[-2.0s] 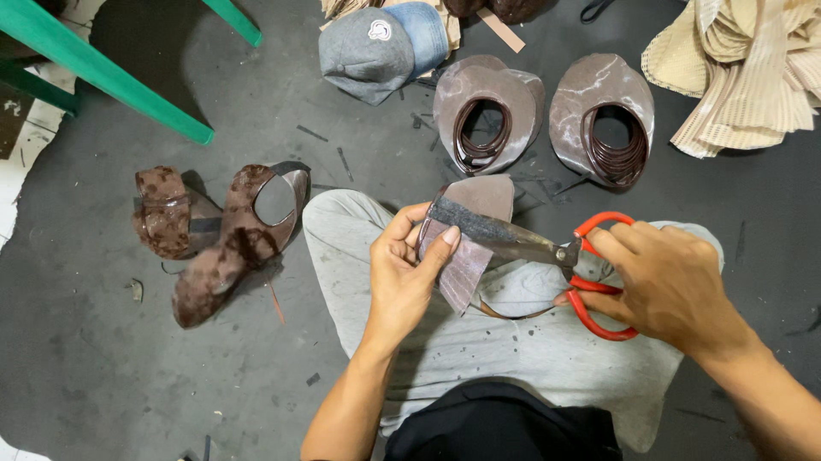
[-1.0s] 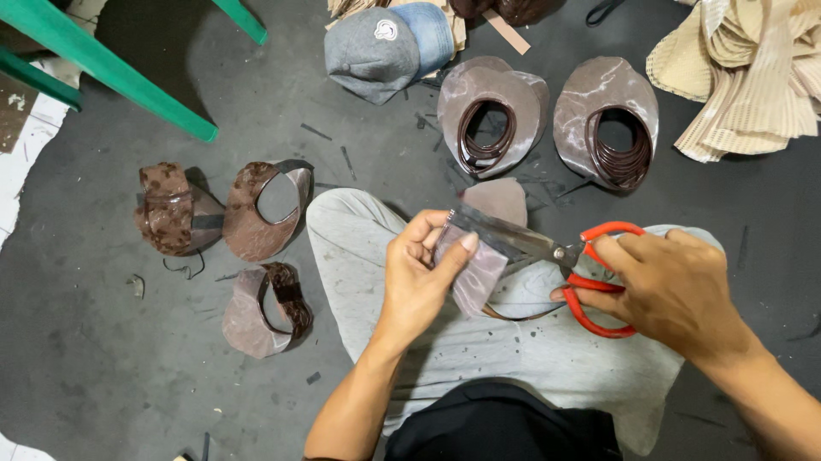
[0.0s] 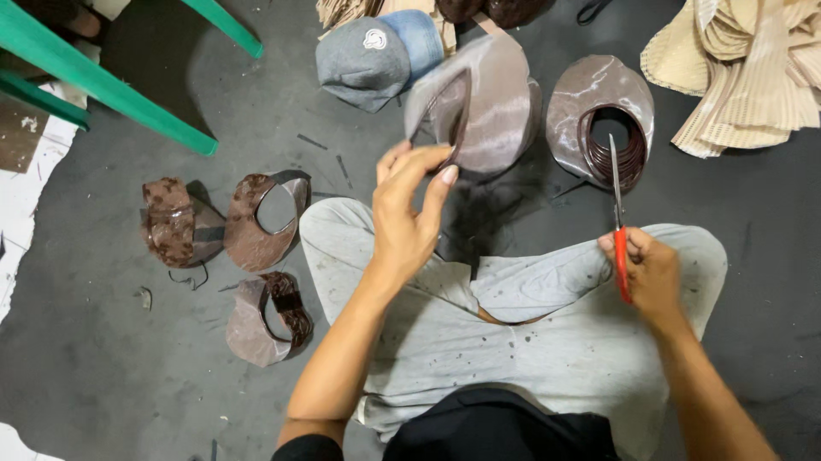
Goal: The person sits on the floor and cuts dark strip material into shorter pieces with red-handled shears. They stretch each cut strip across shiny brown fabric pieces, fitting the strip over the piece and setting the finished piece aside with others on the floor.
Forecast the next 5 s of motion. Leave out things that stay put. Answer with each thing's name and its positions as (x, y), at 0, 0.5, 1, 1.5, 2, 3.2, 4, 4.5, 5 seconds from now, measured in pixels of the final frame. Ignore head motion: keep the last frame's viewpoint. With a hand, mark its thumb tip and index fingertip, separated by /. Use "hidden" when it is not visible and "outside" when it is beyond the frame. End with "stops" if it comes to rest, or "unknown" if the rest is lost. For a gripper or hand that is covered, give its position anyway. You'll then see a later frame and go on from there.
red-handled shears: (620, 228) (595, 231) (585, 231) (602, 224) (632, 288) (533, 217) (627, 198) (677, 184) (704, 191)
shiny brown fabric piece with dark strip: (472, 105) (487, 117) (485, 102) stops
shiny brown fabric piece with dark strip: (266, 320) (266, 320) (266, 320) (266, 320) (280, 290) (411, 109) (509, 107) (568, 169) (552, 171)
left hand: (445, 178)/(443, 165) (451, 167)/(451, 154) (366, 256)/(347, 231) (299, 319)/(280, 306) (287, 271)/(279, 268) (416, 121)/(420, 102) (498, 176)/(501, 160) (499, 248)/(529, 240) (460, 227)/(490, 184)
right hand: (603, 242)/(605, 249) (577, 246)/(589, 252) (570, 248)/(588, 240) (584, 242)/(592, 242) (606, 300)/(603, 296) (515, 247)/(516, 229) (634, 224)/(581, 231) (632, 194)/(636, 201) (604, 214)/(647, 198)

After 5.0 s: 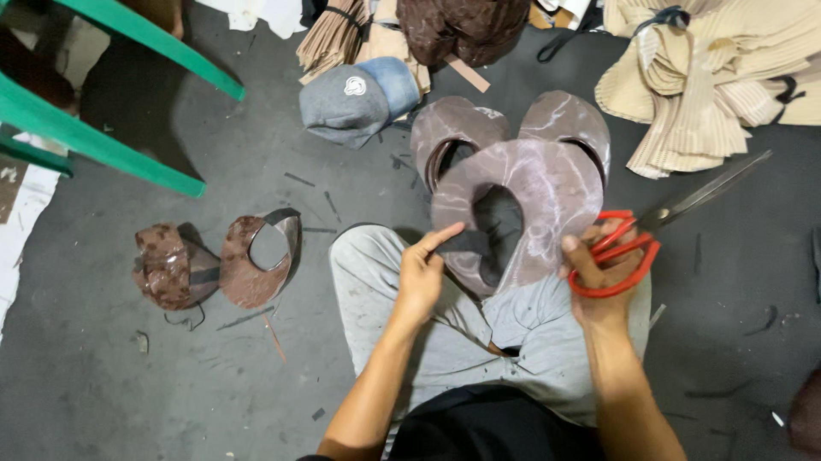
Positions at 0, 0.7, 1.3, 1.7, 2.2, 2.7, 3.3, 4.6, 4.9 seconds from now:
red-handled shears: (648, 223) (580, 247) (562, 257) (548, 248) (554, 249) (592, 252) (576, 258) (597, 228) (567, 248)
shiny brown fabric piece with dark strip: (520, 211) (484, 235) (457, 219) (462, 225) (453, 222) (483, 227) (479, 237) (531, 264) (537, 322)
left hand: (442, 260)/(467, 221) (427, 236)/(433, 208) (467, 225)/(455, 195) (475, 234)/(463, 208) (466, 236)/(447, 200) (475, 239)/(484, 214) (474, 241)/(487, 220) (471, 240)/(463, 229) (519, 317)/(513, 305)
right hand: (567, 244)/(602, 229) (541, 262)/(559, 255) (538, 294)/(579, 254) (522, 283)/(568, 244) (543, 281)/(575, 259) (579, 295)/(623, 246) (573, 303)/(614, 260) (560, 270)/(567, 254) (548, 288)/(547, 266)

